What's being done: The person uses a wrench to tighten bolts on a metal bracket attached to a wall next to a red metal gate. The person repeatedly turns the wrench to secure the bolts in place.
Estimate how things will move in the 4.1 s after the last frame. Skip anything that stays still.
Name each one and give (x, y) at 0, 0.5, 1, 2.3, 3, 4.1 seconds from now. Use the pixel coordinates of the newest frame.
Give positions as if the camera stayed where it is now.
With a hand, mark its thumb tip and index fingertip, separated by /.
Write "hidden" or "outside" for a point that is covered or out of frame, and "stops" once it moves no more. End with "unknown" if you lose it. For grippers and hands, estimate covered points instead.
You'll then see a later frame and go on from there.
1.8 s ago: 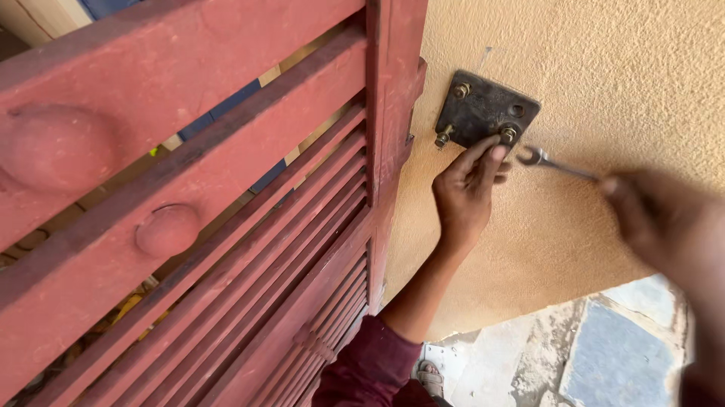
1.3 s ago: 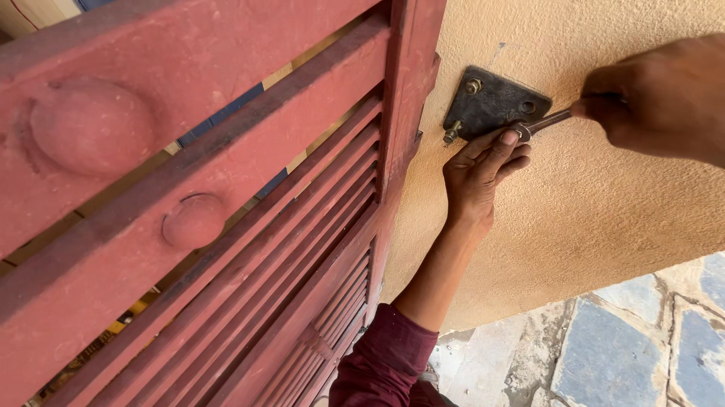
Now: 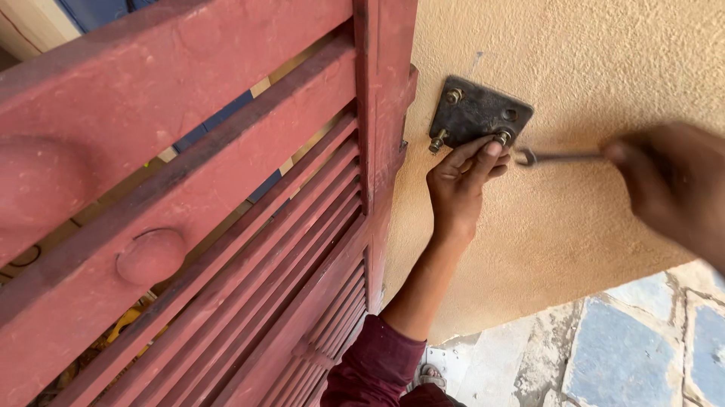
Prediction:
steel open-end wrench: (570, 156) (541, 131) hidden (524, 114) (528, 116) (530, 160)
left hand: (493, 148)/(496, 137) (491, 144)/(494, 135) (491, 149)/(478, 138) (489, 150)/(493, 140) (490, 147)/(497, 141) (494, 138)/(491, 133)
right hand: (612, 149)/(618, 149) (567, 121)/(575, 124) (451, 185)/(447, 179) (562, 102)/(573, 97) (555, 103)/(573, 109) (548, 177)/(549, 186)

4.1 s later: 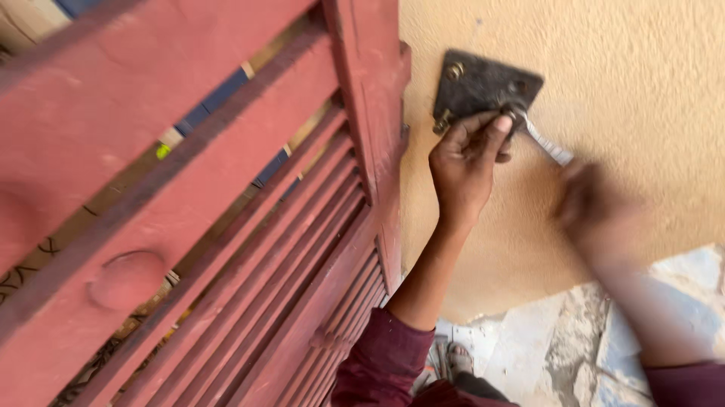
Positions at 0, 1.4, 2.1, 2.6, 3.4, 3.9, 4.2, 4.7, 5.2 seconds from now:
steel open-end wrench: (549, 146) (561, 104) (557, 147) (555, 133) (553, 106) (549, 108) (550, 127) (563, 137) (577, 148)
left hand: (507, 124)/(504, 118) (501, 137)/(502, 122) (504, 133)/(504, 122) (485, 134)/(472, 120) (500, 136)/(501, 121) (499, 131)/(504, 121) (498, 127)/(499, 117) (486, 146)/(480, 124) (527, 138)/(494, 103)
right hand: (569, 165)/(571, 174) (587, 77)/(603, 74) (592, 162)/(604, 171) (408, 172)/(407, 171) (593, 86)/(601, 85) (588, 92)/(598, 88) (596, 140)/(599, 152) (419, 183)/(419, 172) (627, 158)/(636, 157)

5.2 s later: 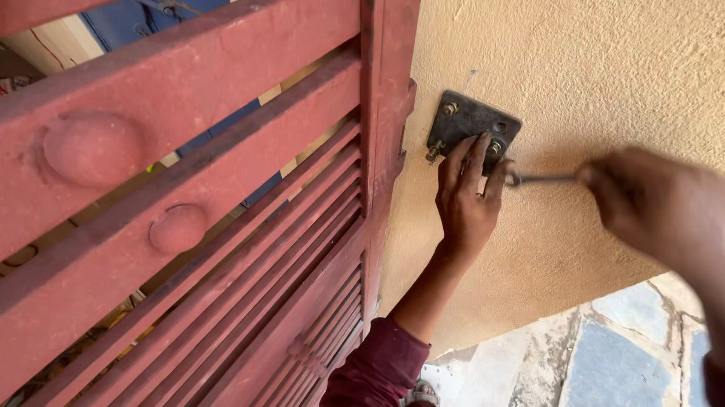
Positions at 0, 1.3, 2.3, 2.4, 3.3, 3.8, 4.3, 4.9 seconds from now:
steel open-end wrench: (551, 179) (481, 185) (540, 138) (530, 137) (584, 178) (585, 163) (557, 162) (533, 152)
brass bolt with hex nut: (495, 148) (496, 164) (501, 148) (494, 147) stops
left hand: (510, 169)/(483, 138) (460, 198)/(477, 159) (493, 157)/(494, 148) (491, 155)/(492, 148) (503, 171)/(434, 129) (505, 169)/(445, 120) stops
right hand: (590, 187)/(598, 188) (453, 196)/(448, 196) (567, 122)/(575, 124) (557, 121)/(564, 124) (620, 189)/(623, 206) (611, 183)/(611, 183) (595, 166)/(606, 159) (546, 148)/(560, 149)

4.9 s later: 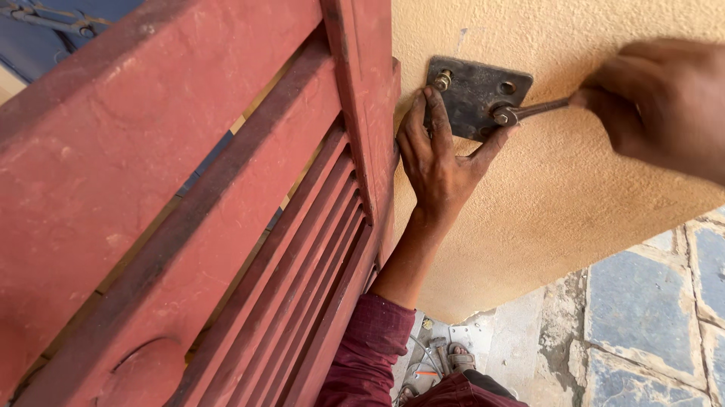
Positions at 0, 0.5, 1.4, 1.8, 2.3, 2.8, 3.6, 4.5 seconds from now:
steel open-end wrench: (549, 106) (527, 153) (594, 127) (540, 94) (548, 100) (480, 149) (572, 123) (547, 100)
brass bolt with hex nut: (503, 115) (499, 122) (502, 109) (499, 110) (497, 104) (485, 120) (501, 109) (500, 111)
left hand: (510, 135)/(430, 92) (503, 147)/(431, 96) (502, 147)/(438, 93) (499, 150)/(433, 95) (505, 147)/(434, 93) (413, 264)/(377, 250) (387, 283)/(362, 264) (382, 281)/(363, 264)
right hand: (567, 100)/(583, 97) (550, 171)/(538, 181) (644, 118)/(647, 113) (563, 69)/(571, 61) (572, 93)/(578, 84) (470, 177)/(456, 181) (618, 126)/(630, 126) (572, 82)/(590, 79)

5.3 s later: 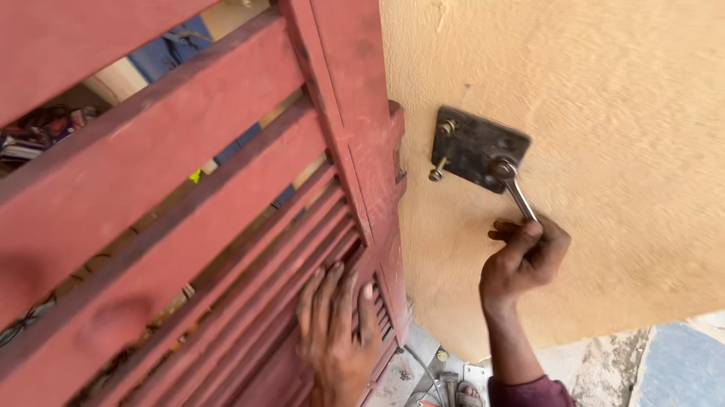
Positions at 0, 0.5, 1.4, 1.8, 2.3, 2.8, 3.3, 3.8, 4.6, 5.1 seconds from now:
steel open-end wrench: (521, 201) (535, 182) (522, 179) (492, 181) (524, 251) (551, 308) (637, 253) (559, 133) (567, 147) (563, 155)
brass bolt with hex nut: (503, 168) (504, 136) (501, 142) (495, 143) (506, 148) (506, 148) (506, 148) (509, 151) (509, 144) (505, 145)
left hand: (360, 284)/(346, 269) (539, 176)/(511, 165) (489, 154)/(487, 139) (478, 152)/(477, 142) (486, 172)/(440, 126) (513, 173)/(433, 117) (516, 168)/(442, 113) (515, 167)/(441, 111) (512, 164)/(444, 115) (511, 167)/(442, 120)
right hand: (531, 221)/(527, 217) (554, 201)/(555, 198) (537, 200)/(540, 196) (492, 205)/(488, 194) (436, 236)/(433, 221) (566, 337)/(567, 325) (696, 278)/(698, 270) (594, 115)/(602, 110) (598, 144)/(607, 138) (604, 149)/(614, 148)

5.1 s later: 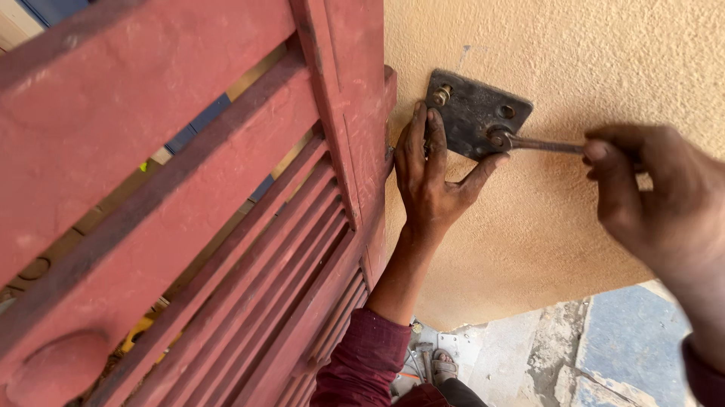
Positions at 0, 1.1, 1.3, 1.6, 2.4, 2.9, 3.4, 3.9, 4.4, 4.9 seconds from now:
steel open-end wrench: (557, 147) (589, 144) (603, 147) (593, 133) (550, 102) (547, 151) (504, 176) (486, 176) (482, 247) (549, 135)
brass bolt with hex nut: (500, 138) (500, 130) (500, 130) (500, 130) (503, 130) (495, 133) (483, 139) (475, 140) (477, 136) (481, 136)
left hand: (502, 160)/(436, 113) (505, 160)/(433, 103) (506, 158)/(434, 99) (501, 155)/(432, 101) (484, 159)/(438, 103) (475, 160)/(432, 100) (469, 163)/(433, 106) (465, 165)/(435, 105) (461, 169)/(434, 111) (466, 164)/(430, 107)
right hand: (597, 141)/(606, 140) (652, 160)/(653, 148) (638, 127)/(634, 122) (629, 114)/(627, 110) (572, 68)/(567, 67) (582, 150)/(588, 157) (517, 195)/(506, 195) (496, 204)/(493, 194) (498, 263)/(497, 256) (585, 122)/(593, 120)

